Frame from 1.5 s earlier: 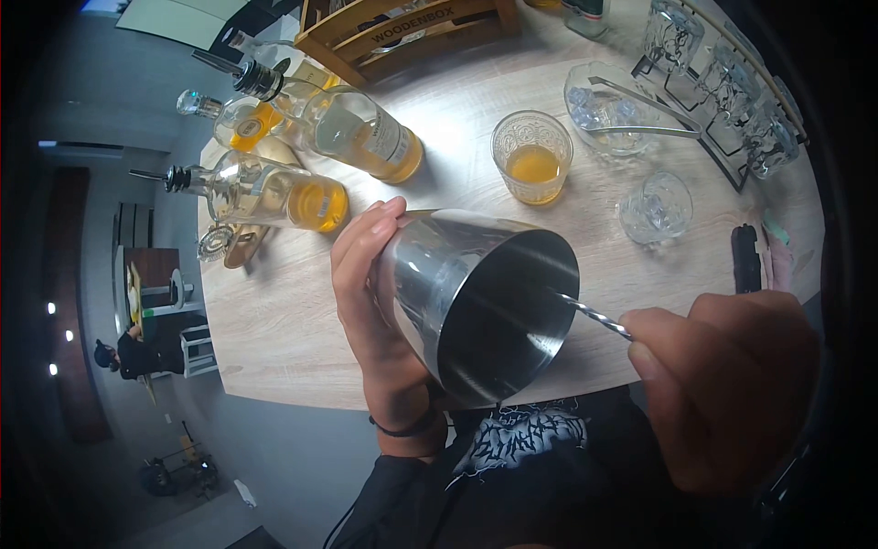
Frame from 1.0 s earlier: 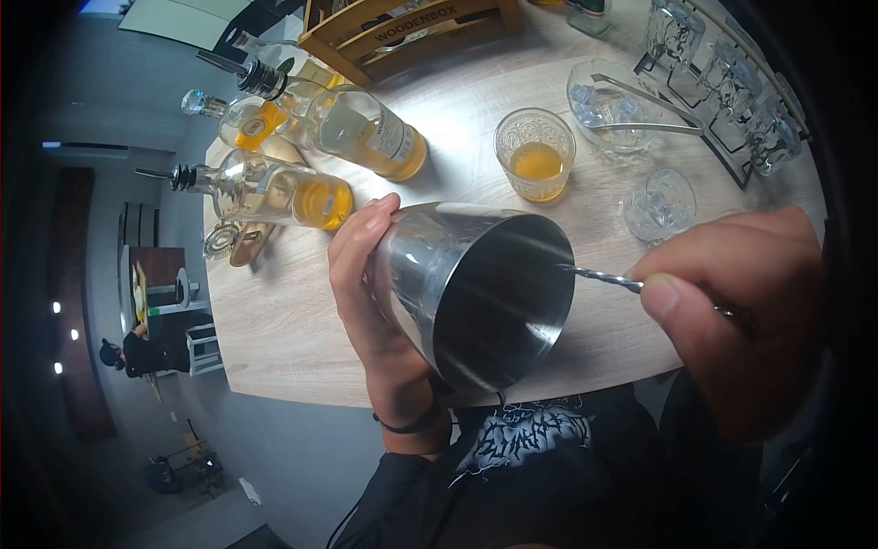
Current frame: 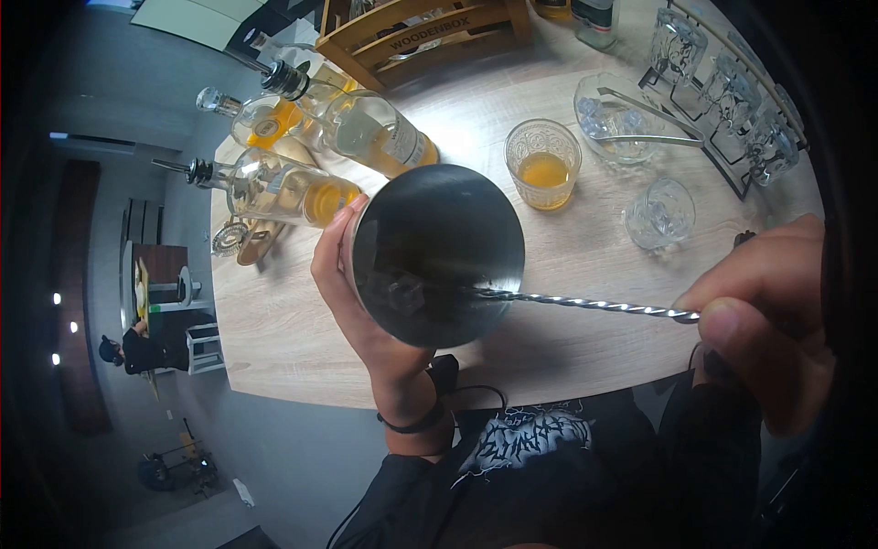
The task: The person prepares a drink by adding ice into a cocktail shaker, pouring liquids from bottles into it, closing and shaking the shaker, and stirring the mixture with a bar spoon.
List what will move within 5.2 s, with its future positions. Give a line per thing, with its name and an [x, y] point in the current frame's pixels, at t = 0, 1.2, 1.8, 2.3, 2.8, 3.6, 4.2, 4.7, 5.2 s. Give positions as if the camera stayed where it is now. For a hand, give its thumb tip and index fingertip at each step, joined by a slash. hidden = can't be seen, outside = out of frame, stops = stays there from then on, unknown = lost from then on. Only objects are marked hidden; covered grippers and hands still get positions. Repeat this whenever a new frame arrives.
steel cocktail shaker tin: [436, 255] [462, 233] [452, 228] [448, 226] [460, 241] [486, 288] [471, 277] [462, 286] [438, 283]
twisted metal bar spoon: [569, 302] [646, 256] [741, 247] [721, 249] [738, 238] [588, 303] [577, 293] [566, 277] [552, 272]
clear ice cube: [405, 294] [491, 233] [671, 202] [656, 216] hidden hidden hidden hidden hidden
left hand: [444, 274]/[345, 227] [462, 267]/[378, 204] [470, 263]/[371, 201] [470, 262]/[366, 200] [480, 271]/[377, 202] [497, 270]/[405, 207] [465, 246]/[373, 205] [445, 246]/[364, 219] [464, 330]/[376, 286]
right hand: [720, 314]/[720, 318] [799, 280]/[777, 312] [822, 298]/[809, 314] [790, 302]/[780, 303] unknown

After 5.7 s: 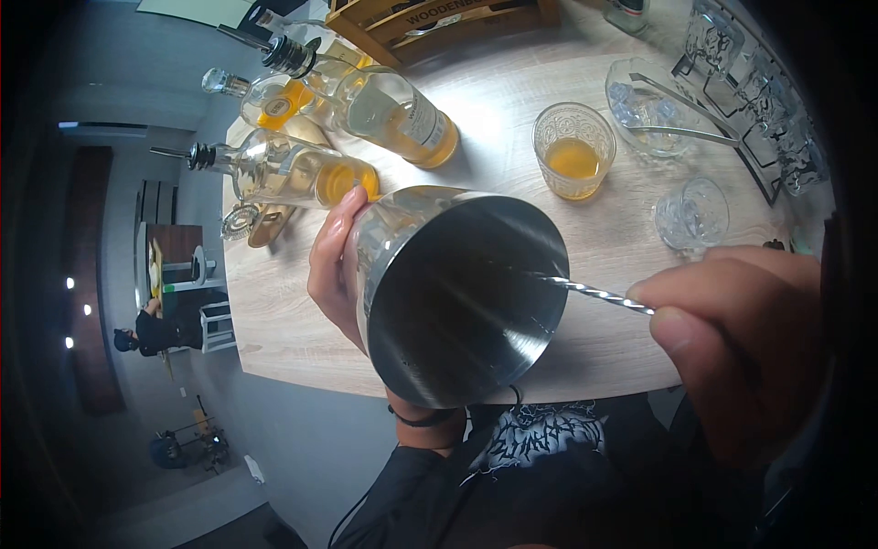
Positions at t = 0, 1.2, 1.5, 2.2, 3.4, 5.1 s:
steel cocktail shaker tin: [458, 291] [460, 287] [448, 290] [420, 297] [389, 236] [455, 236]
twisted metal bar spoon: [587, 290] [584, 317] [576, 308] [551, 305] [532, 283] [770, 272]
left hand: [431, 294]/[333, 219] [424, 238]/[343, 230] unknown
right hand: [686, 334]/[677, 306] [668, 355]/[662, 335] [665, 345]/[660, 321] [641, 336]/[629, 323] [747, 261]/[718, 279] unknown

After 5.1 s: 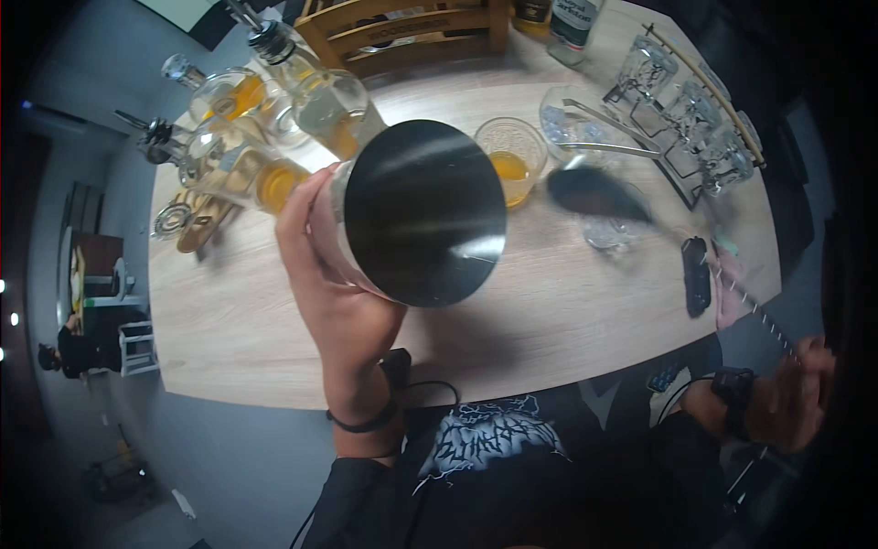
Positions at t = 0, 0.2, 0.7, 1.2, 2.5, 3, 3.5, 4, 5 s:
steel cocktail shaker tin: [412, 215] [417, 242] [438, 274] [440, 276] [433, 216] [385, 336] [429, 333] [429, 322] [332, 372]
twisted metal bar spoon: [693, 250] [579, 257] [550, 279] [543, 283] [589, 246] [702, 234] [686, 249] [621, 169] [550, 169]
clear ice cube: hidden hidden hidden hidden [443, 230] [637, 189] [609, 224] hidden hidden
left hand: [432, 249]/[317, 178] [431, 258]/[313, 196] [429, 235]/[349, 185] [432, 233]/[343, 187] [436, 255]/[349, 178] [424, 375]/[381, 308] [448, 374]/[418, 305] [442, 358]/[415, 299] [391, 439]/[330, 500]
right hand: [797, 364]/[814, 338] [761, 376]/[764, 370] [625, 342]/[621, 298] [639, 302]/[622, 277] [756, 254]/[743, 267] [786, 288]/[777, 286] [760, 291]/[750, 285] [753, 226]/[731, 208] [614, 127]/[604, 122]

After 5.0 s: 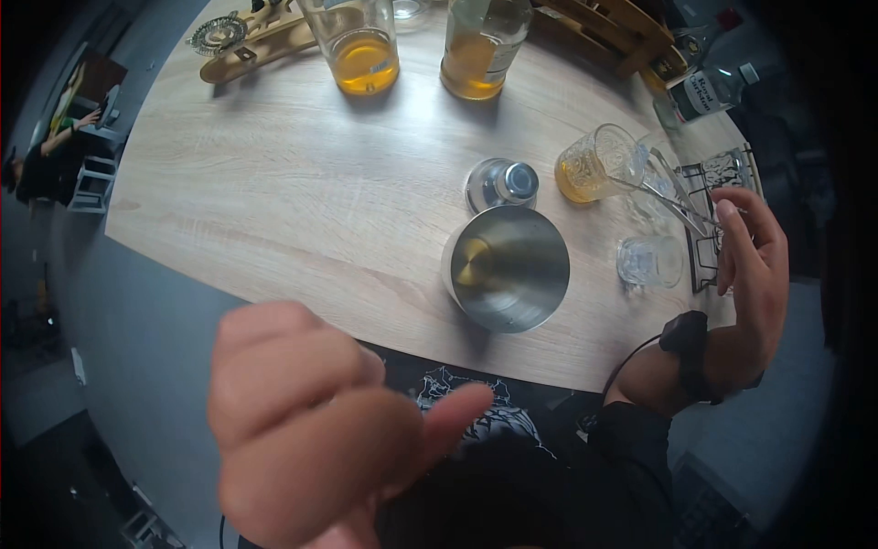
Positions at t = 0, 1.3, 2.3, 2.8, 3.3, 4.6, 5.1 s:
left hand: [493, 386]/[554, 478] [477, 413]/[455, 449] [471, 506]/[374, 503] [542, 469]/[490, 440] [532, 467]/[452, 442] [582, 452]/[596, 485] [440, 337]/[436, 324]
right hand: [724, 202]/[712, 193] [708, 221]/[722, 184] [719, 235]/[733, 191] [722, 239]/[738, 194] [721, 244]/[737, 200] [758, 251]/[767, 208] unknown

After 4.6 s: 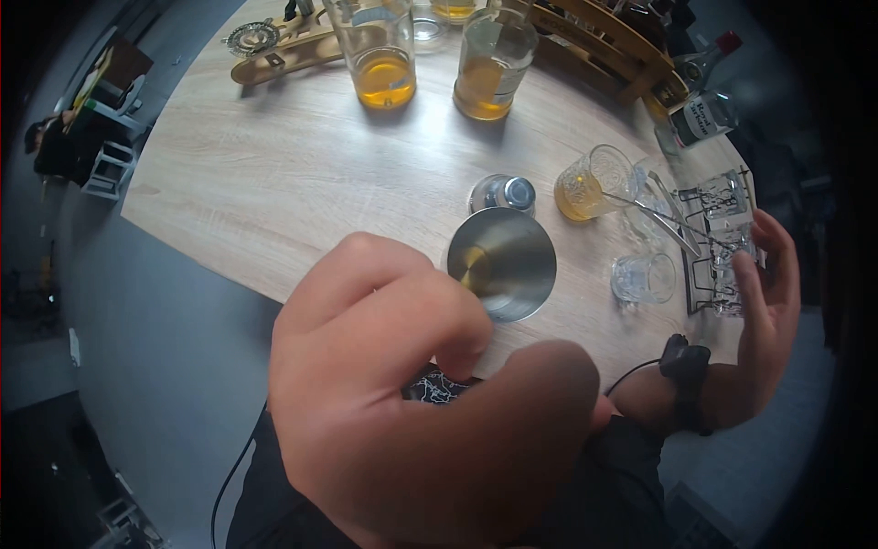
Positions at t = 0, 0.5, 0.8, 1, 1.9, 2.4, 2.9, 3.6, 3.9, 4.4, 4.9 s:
steel cocktail shaker tin: [499, 265] [499, 265] [499, 265] [499, 265] [499, 265] [499, 265] [487, 269] [482, 270] [477, 270] [462, 267] [480, 269]
metal ice tongs: [674, 220] [674, 220] [674, 220] [674, 220] [674, 220] [674, 220] [674, 220] [669, 215] [680, 199] [681, 201] [694, 206]
left hand: [561, 419]/[556, 375] [434, 310]/[429, 273] [416, 289]/[423, 252] [425, 287]/[430, 250] [482, 339]/[435, 215] [487, 345]/[425, 188] [463, 325]/[451, 196] [456, 329]/[451, 204] [461, 329]/[439, 200] [454, 327]/[433, 202] [470, 328]/[460, 201]

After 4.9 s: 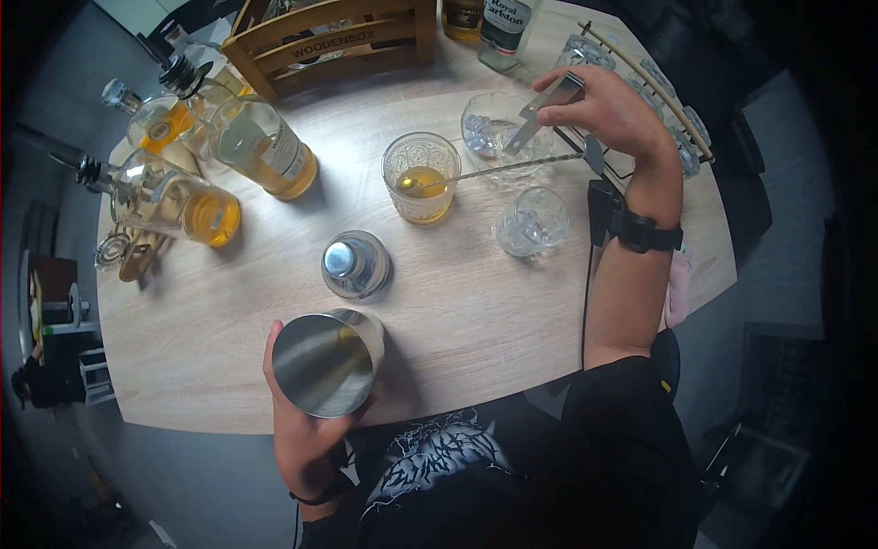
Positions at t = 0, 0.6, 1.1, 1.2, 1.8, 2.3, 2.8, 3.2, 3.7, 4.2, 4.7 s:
steel cocktail shaker tin: [327, 362] [328, 362] [330, 362] [330, 362] [336, 353] [366, 356] [418, 371] [428, 370] stops
metal ice tongs: [540, 114] [528, 116] [533, 109] [534, 109] [528, 124] [548, 136] [542, 404] [448, 438] [456, 425] [462, 420] [647, 267]
left hand: [372, 397]/[275, 322] [372, 393]/[285, 320] [374, 387]/[352, 338] [379, 386]/[341, 333] [374, 376]/[350, 345] [390, 383]/[330, 329] [427, 385]/[367, 336] [432, 385]/[390, 341] [436, 387]/[403, 341] [435, 387]/[402, 339] [430, 384]/[386, 334]
right hand: [542, 116]/[543, 90] [533, 117]/[537, 102] [536, 101]/[536, 93] [540, 101]/[539, 92] [532, 125]/[534, 110] [571, 132]/[568, 118] [604, 430]/[617, 399] [460, 423]/[427, 403] [467, 414]/[448, 403] [481, 415]/[439, 390] [723, 304]/[719, 234]

